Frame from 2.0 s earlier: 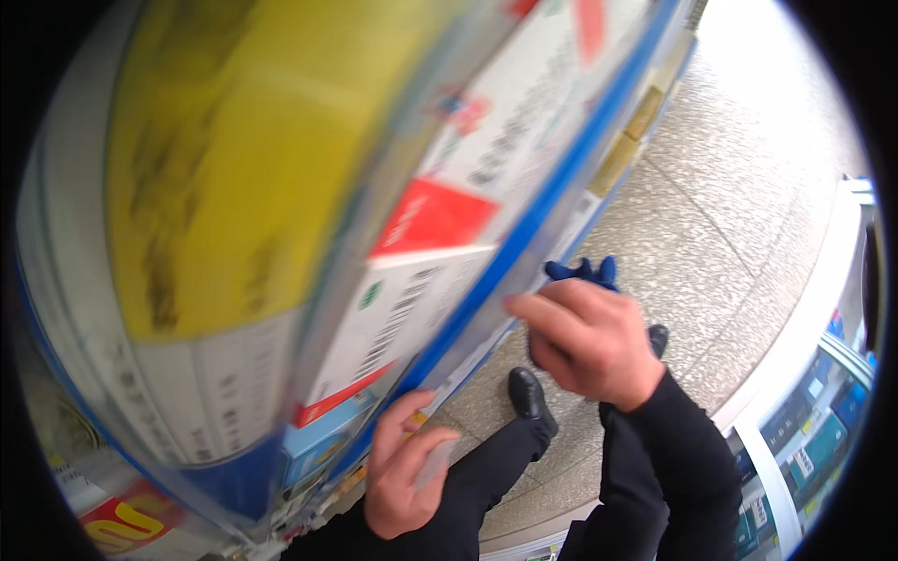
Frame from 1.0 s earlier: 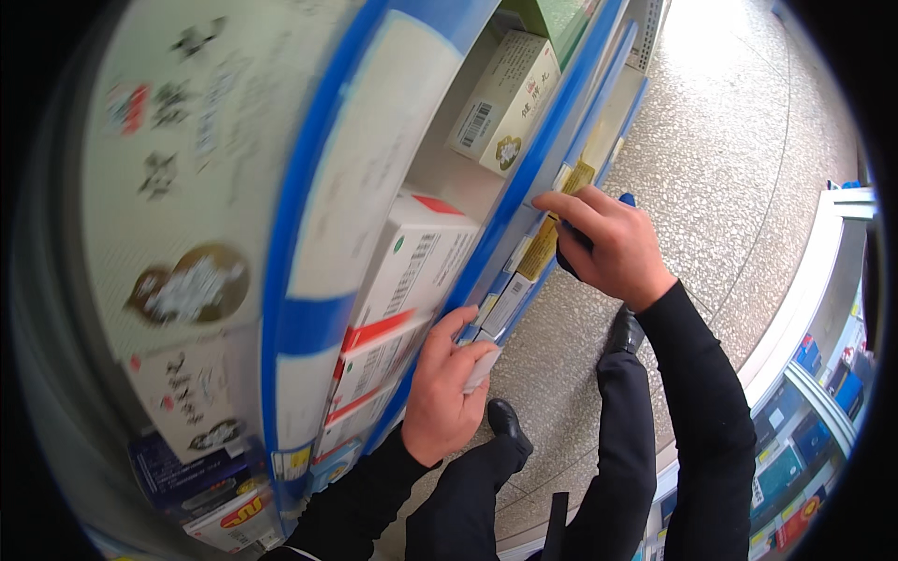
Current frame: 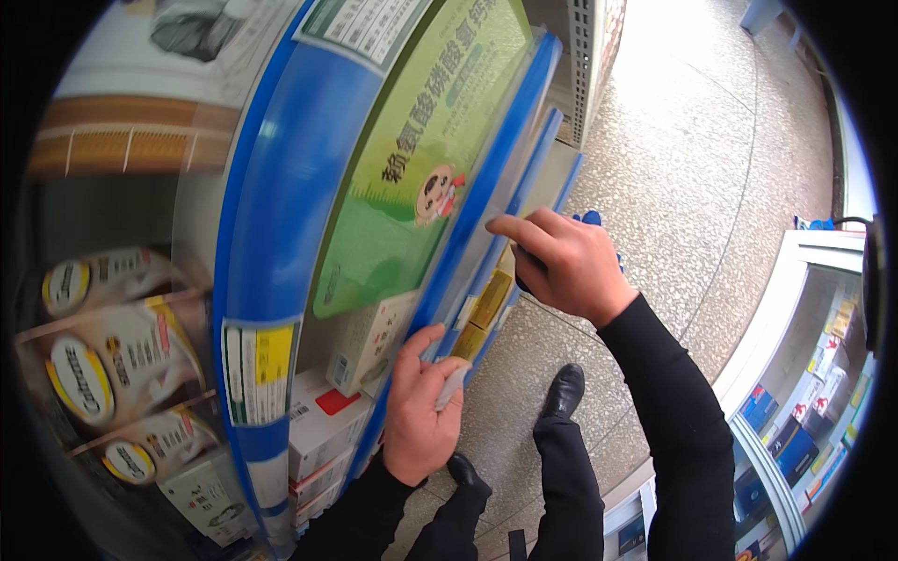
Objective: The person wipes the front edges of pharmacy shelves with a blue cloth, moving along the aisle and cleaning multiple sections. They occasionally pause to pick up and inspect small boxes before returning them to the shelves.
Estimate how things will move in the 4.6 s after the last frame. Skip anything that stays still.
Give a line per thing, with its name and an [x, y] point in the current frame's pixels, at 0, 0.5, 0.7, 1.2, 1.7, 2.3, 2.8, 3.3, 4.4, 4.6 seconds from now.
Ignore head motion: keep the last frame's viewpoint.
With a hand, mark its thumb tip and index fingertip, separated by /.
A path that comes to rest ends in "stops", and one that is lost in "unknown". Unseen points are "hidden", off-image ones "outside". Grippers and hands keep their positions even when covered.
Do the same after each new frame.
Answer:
blue cloth: [578, 224] [561, 207] [575, 188] [629, 149] [624, 339] hidden outside [659, 291] [585, 120] [591, 126]
stack of yellow and white price tags: [452, 384] [454, 374] [471, 348] [469, 353] [444, 381] outside outside [539, 304] [542, 210] [540, 208]
left hand: [454, 386]/[461, 360] [461, 368]/[469, 347] [478, 345]/[487, 321] [477, 346]/[484, 326] [473, 376]/[501, 362] outside outside/[562, 545] [539, 316]/[551, 296] [533, 227]/[528, 215] [531, 225]/[528, 211]
right hand: [526, 249]/[498, 228] [558, 189]/[536, 161] [570, 167]/[548, 137] [568, 174]/[543, 142] [610, 285]/[601, 253] outside outside/[621, 560] [612, 234]/[599, 231] [520, 84]/[503, 80] [527, 94]/[507, 91]

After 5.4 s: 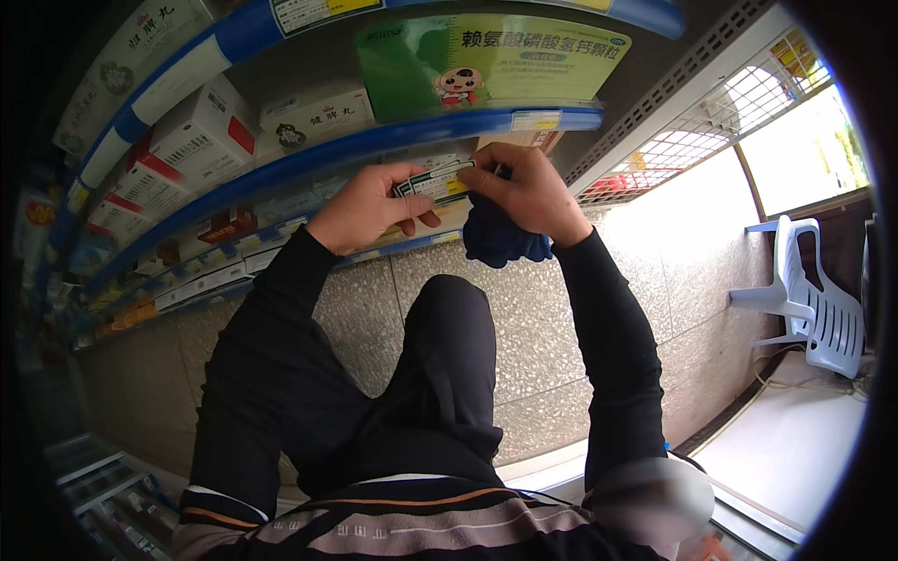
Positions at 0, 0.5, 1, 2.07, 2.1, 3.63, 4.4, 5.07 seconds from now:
blue cloth: [502, 234] [505, 212] [490, 176] [468, 211] [457, 216] [276, 231] [238, 251] [192, 315]
stack of yellow and white price tags: [428, 187] [412, 185] [425, 172] [340, 193] [332, 197] [221, 235] [194, 264] [174, 264]
yellow and white price tag: [446, 177] [464, 147] [432, 131] [412, 141] [396, 146] [354, 152] stops
yellow and white price tag: hidden hidden hidden hidden hidden [212, 184] [186, 206] [169, 231]
left hand: [431, 193]/[439, 186] [395, 188]/[394, 180] [403, 186]/[402, 179] [323, 197]/[322, 193] [315, 200]/[314, 196] [207, 245]/[206, 245] [183, 270]/[180, 269] [166, 275]/[169, 271]
right hand: [465, 178]/[475, 176] [492, 147]/[489, 138] [465, 126]/[465, 116] [450, 148]/[447, 132] [437, 151]/[434, 136] [241, 184]/[249, 170] [213, 199]/[221, 192] [168, 278]/[172, 249]

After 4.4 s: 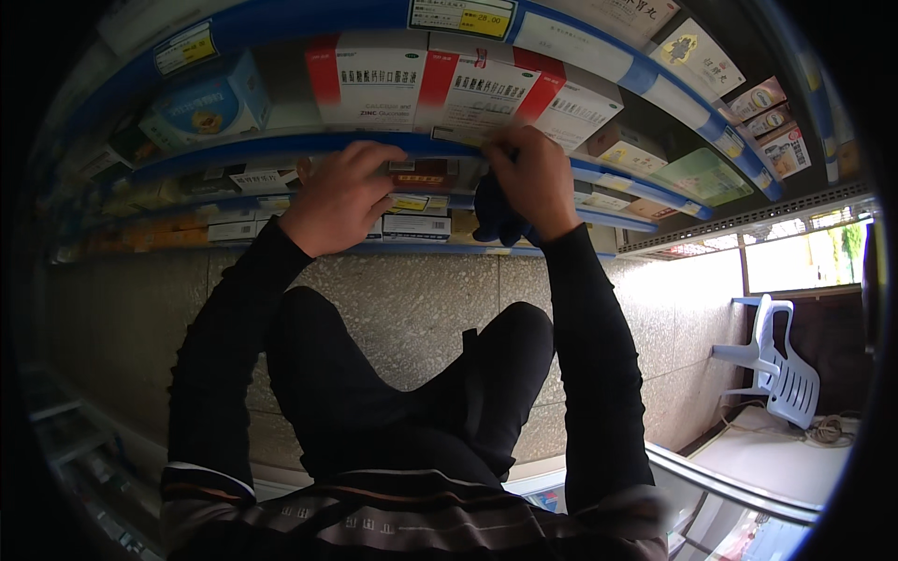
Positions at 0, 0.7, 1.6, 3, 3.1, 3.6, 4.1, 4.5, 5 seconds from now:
blue cloth: [498, 213] [433, 262] [328, 226] [262, 231] [265, 229] [208, 202] [213, 219] [261, 301] [243, 296]
stack of yellow and white price tags: [407, 201] [375, 188] [259, 173] [218, 172] [223, 168] [209, 167] [195, 167] [185, 167] hidden
yellow and white price tag: hidden hidden [271, 151] hidden hidden [216, 163] [216, 163] [216, 163] hidden
left hand: [390, 202]/[380, 198] [362, 198]/[357, 194] [247, 180]/[242, 179] [219, 179]/[221, 170] [208, 180]/[210, 166] [177, 202]/[176, 205] [177, 201]/[175, 195] [183, 200]/[174, 167] [267, 302]/[269, 247]
right hand: [495, 149]/[494, 145] [398, 204]/[411, 170] [309, 157]/[321, 154] [228, 181]/[242, 169] [228, 178]/[245, 171] [178, 154]/[188, 145] [187, 176]/[186, 161] [233, 265]/[229, 248] [207, 289]/[197, 219]

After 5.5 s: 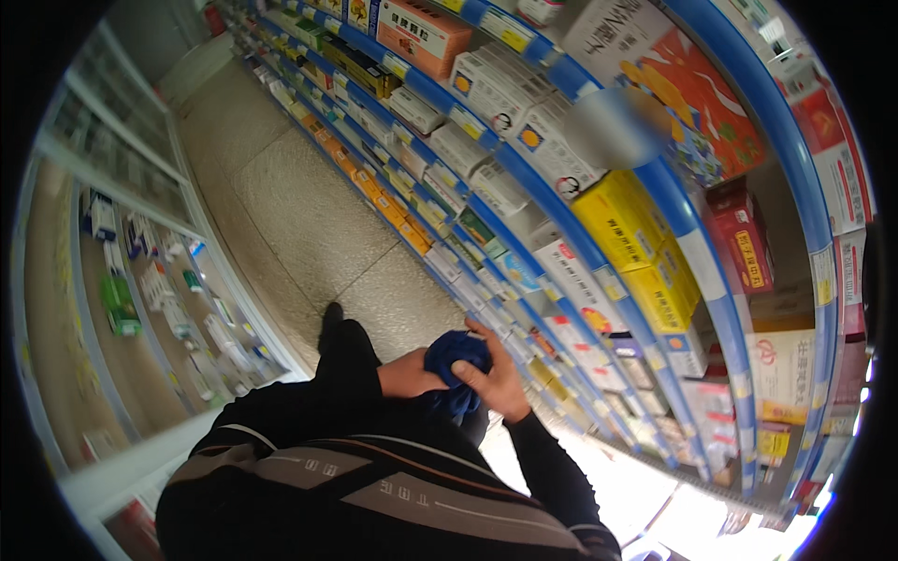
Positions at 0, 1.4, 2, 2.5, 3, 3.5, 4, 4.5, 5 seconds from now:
blue cloth: [455, 370] [315, 236] [355, 233] [372, 231] [410, 242] [374, 213] [328, 200] [391, 208] [392, 212]
small bunch of yellow and white price labels: hidden hidden hidden [381, 197] [345, 184] [351, 177] [337, 176] [343, 151] [347, 155]
left hand: [451, 385]/[462, 362] [409, 202]/[430, 196] [425, 211]/[425, 207] [376, 195]/[378, 188] [340, 176]/[344, 171] [343, 169]/[348, 161] [331, 169]/[340, 170] [339, 149]/[344, 146] [342, 153]/[345, 149]
right hand: [456, 367]/[470, 322] [334, 232]/[340, 228] [376, 230]/[380, 227] [392, 219]/[402, 217] [413, 199]/[423, 194] [397, 190]/[399, 193] [344, 184]/[348, 182] [387, 174]/[395, 170] [388, 171]/[393, 170]

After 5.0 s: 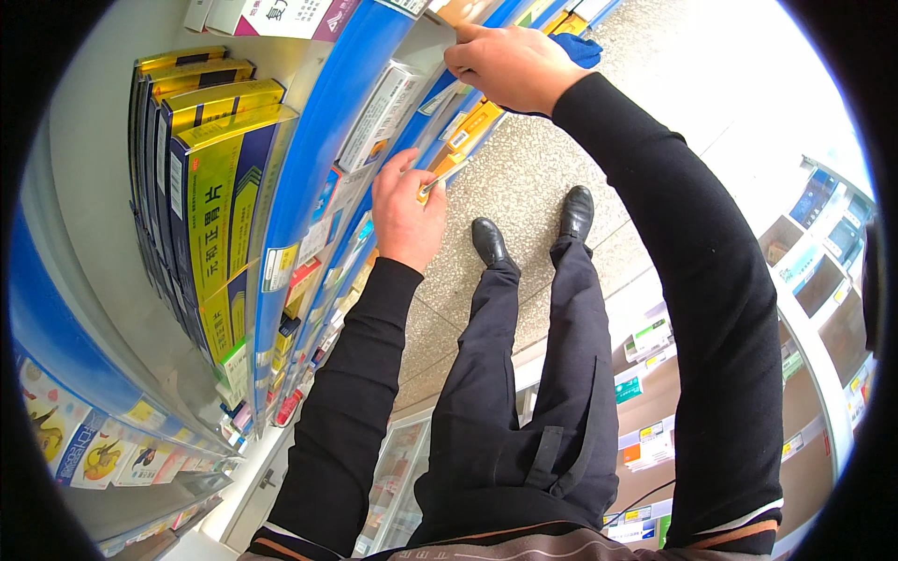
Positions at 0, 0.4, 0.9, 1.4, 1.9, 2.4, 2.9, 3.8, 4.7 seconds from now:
blue cloth: [575, 52] [527, 250] [462, 184] [462, 184] [447, 260] [469, 185] [416, 251] [412, 239] [414, 316]
small bunch of yellow and white price labels: [441, 177] [449, 250] [375, 273] [380, 263] [379, 284] [386, 267] [373, 268] [353, 298] [361, 343]
left hand: [438, 190]/[430, 184] [434, 269]/[428, 259] [364, 284]/[362, 280] [376, 270]/[372, 268] [368, 289]/[366, 287] [378, 275]/[375, 272] [370, 278]/[367, 279] [350, 309]/[328, 285] [351, 349]/[353, 347]
right hand: [468, 74]/[463, 65] [465, 229]/[465, 222] [397, 202]/[377, 188] [387, 196]/[381, 191] [389, 219]/[381, 210] [387, 188]/[378, 177] [381, 224]/[386, 219] [355, 256]/[340, 247] [374, 337]/[372, 336]

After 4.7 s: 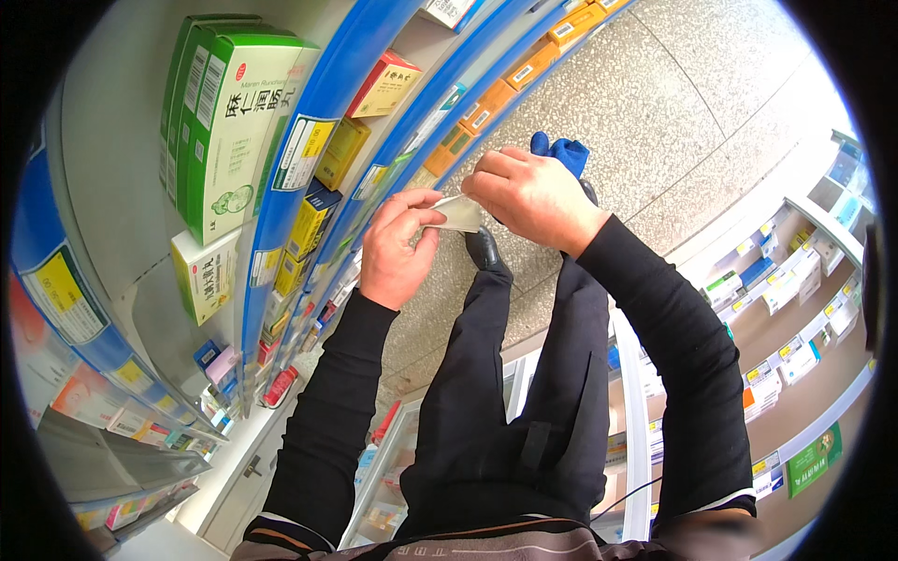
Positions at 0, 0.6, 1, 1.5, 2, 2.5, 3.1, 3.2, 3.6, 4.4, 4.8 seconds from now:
blue cloth: [564, 157] [494, 191] [480, 149] [474, 154] [451, 317] [396, 237] [397, 241] [395, 242] [383, 333] [696, 168] [790, 106]
small bunch of yellow and white price labels: [456, 213] [400, 259] [394, 247] [389, 235] [393, 316] [348, 334] [349, 332] [346, 332] [339, 336] [601, 41] outside
left hand: [431, 231]/[438, 223] [396, 269]/[395, 262] [379, 258]/[376, 257] [375, 248]/[373, 246] [378, 324]/[378, 319] [342, 342]/[337, 323] [341, 340]/[343, 327] [339, 338]/[339, 327] [333, 340]/[329, 337] [590, 42]/[586, 37] outside
right hand: [485, 200]/[484, 194] [425, 226]/[418, 217] [403, 172]/[386, 161] [391, 172]/[386, 165] [402, 305]/[400, 297] [349, 261]/[339, 253] [337, 252]/[336, 244] [333, 253]/[336, 249] [350, 313]/[357, 308] [715, 142]/[703, 135] unknown

